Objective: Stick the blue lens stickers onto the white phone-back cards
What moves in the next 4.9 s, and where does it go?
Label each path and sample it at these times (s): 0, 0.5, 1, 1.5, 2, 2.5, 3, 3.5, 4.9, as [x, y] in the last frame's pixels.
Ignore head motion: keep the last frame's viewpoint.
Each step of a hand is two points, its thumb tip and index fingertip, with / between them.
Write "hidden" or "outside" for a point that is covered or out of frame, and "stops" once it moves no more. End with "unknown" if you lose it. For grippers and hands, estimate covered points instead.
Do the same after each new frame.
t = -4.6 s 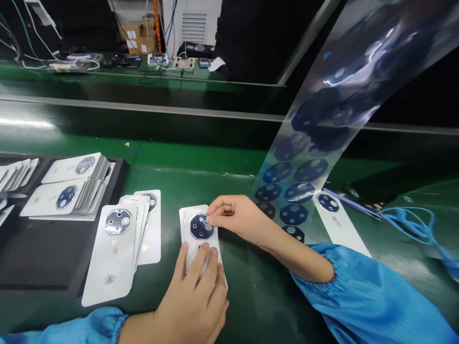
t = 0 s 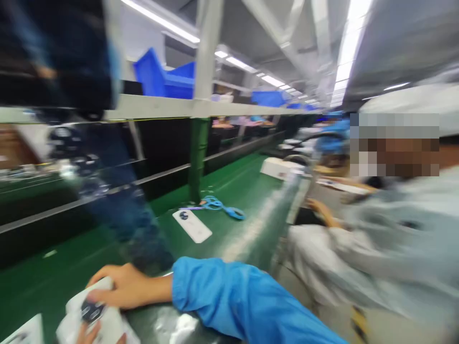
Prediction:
clear film strip of blue stickers: [108, 191] [108, 191] [108, 191] [110, 203] [103, 210] [117, 212] [104, 209] [105, 207] [135, 211]
white phone-back card: [99, 327] outside outside outside outside stops
blue lens sticker: [92, 309] [85, 310] outside outside outside stops
blue lens sticker: hidden hidden hidden [160, 277] [156, 300] [157, 294] [141, 326] [170, 312] [89, 325]

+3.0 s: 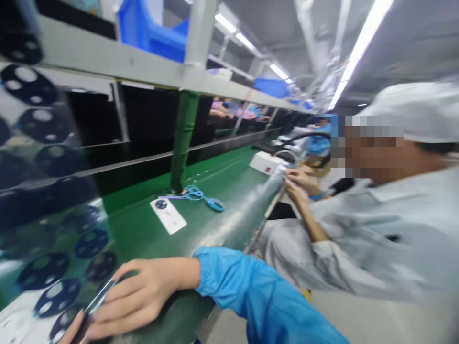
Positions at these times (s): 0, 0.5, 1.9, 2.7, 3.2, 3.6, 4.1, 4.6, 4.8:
clear film strip of blue stickers: [47, 191] [30, 189] [97, 196] stops
blue lens sticker: [86, 325] [109, 306] [59, 319] [59, 320] [61, 319] [60, 320] [64, 317] stops
right hand: [115, 321]/[98, 333] [125, 341]/outside [31, 309]/[42, 294] [31, 307]/[40, 298] [38, 305]/[40, 298] [46, 305]/[41, 302] [30, 325]/[43, 292] [28, 323]/[28, 304] [31, 330]/[21, 309]

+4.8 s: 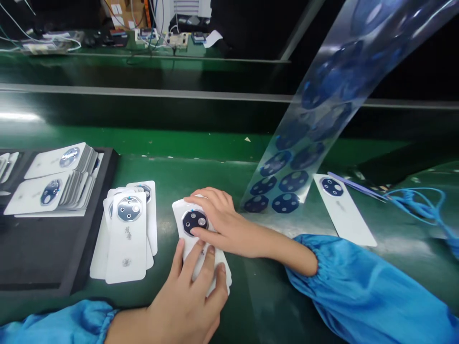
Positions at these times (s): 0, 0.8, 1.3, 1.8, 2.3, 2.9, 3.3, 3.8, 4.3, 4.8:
clear film strip of blue stickers: [316, 119] [316, 119] [309, 72] [359, 33] [344, 57] [283, 163] stops
white phone-back card: [202, 248] [131, 244] [116, 243] [126, 237] stops
blue lens sticker: [195, 223] [141, 201] [117, 210] [125, 208] stops
white phone-back card: hidden [199, 256] [199, 256] [199, 256] [199, 256] [202, 257] [210, 267] [212, 280] stops
blue lens sticker: hidden hidden hidden [320, 287] [320, 302] [317, 277] [193, 267] [204, 244] stops
left hand: [219, 300]/[223, 269] [111, 341]/outside [150, 320]/[154, 304] [276, 278]/[265, 225] [251, 269]/[270, 246] [220, 289]/[211, 246] [239, 329]/[228, 288] [221, 301]/[222, 295] [218, 303]/[222, 297] [217, 305]/[221, 300]
right hand: [193, 226]/[184, 203] [261, 243]/[258, 219] [316, 248]/[316, 202] [323, 295]/[331, 281] [314, 293]/[321, 312] [334, 270]/[318, 258] [199, 265]/[199, 222] [206, 235]/[209, 223] stops

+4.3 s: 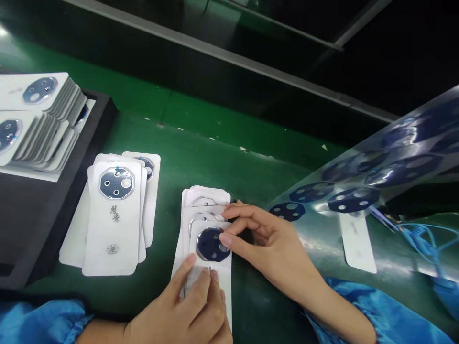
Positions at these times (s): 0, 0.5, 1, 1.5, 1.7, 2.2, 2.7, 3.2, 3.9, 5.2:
left hand: [213, 310]/[217, 303] [210, 312]/[215, 306] [213, 313]/[217, 304] [211, 314]/[216, 305] [214, 319]/[217, 304] [217, 322]/[220, 302] [218, 320]/[220, 301] [218, 329]/[220, 303] stops
right hand: [221, 233]/[224, 219] [219, 236]/[222, 223] [219, 235]/[222, 224] [218, 235]/[221, 225] [218, 235]/[221, 227] [221, 236]/[222, 226] [220, 235]/[221, 227] [220, 237]/[222, 231] [216, 247]/[239, 251] [218, 256]/[252, 260]

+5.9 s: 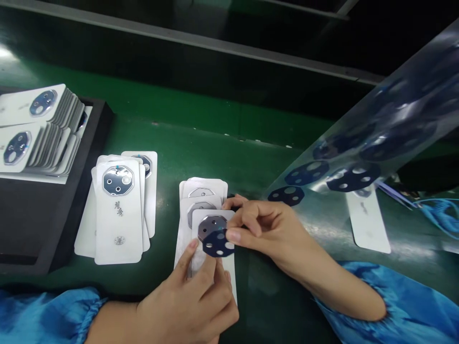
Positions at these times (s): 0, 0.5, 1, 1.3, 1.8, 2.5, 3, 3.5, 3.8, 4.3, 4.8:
blue lens sticker: [218, 243] [216, 231] stops
left hand: [225, 313]/[229, 283] [226, 316]/[230, 284] [226, 314]/[229, 283] [225, 317]/[228, 285] [225, 319]/[229, 284] [225, 317]/[228, 284] [224, 313]/[228, 283] [213, 275]/[215, 257] [206, 272]/[211, 257] [209, 277]/[212, 243] [212, 277]/[211, 241]
right hand: [221, 234]/[260, 240] [223, 226]/[255, 236] [220, 227]/[253, 237] [219, 225]/[252, 237] [219, 225]/[252, 236] [220, 224]/[250, 235] [222, 223]/[250, 233] [223, 222]/[244, 234] [224, 220]/[241, 231] [219, 219]/[220, 221] [224, 216]/[218, 212]

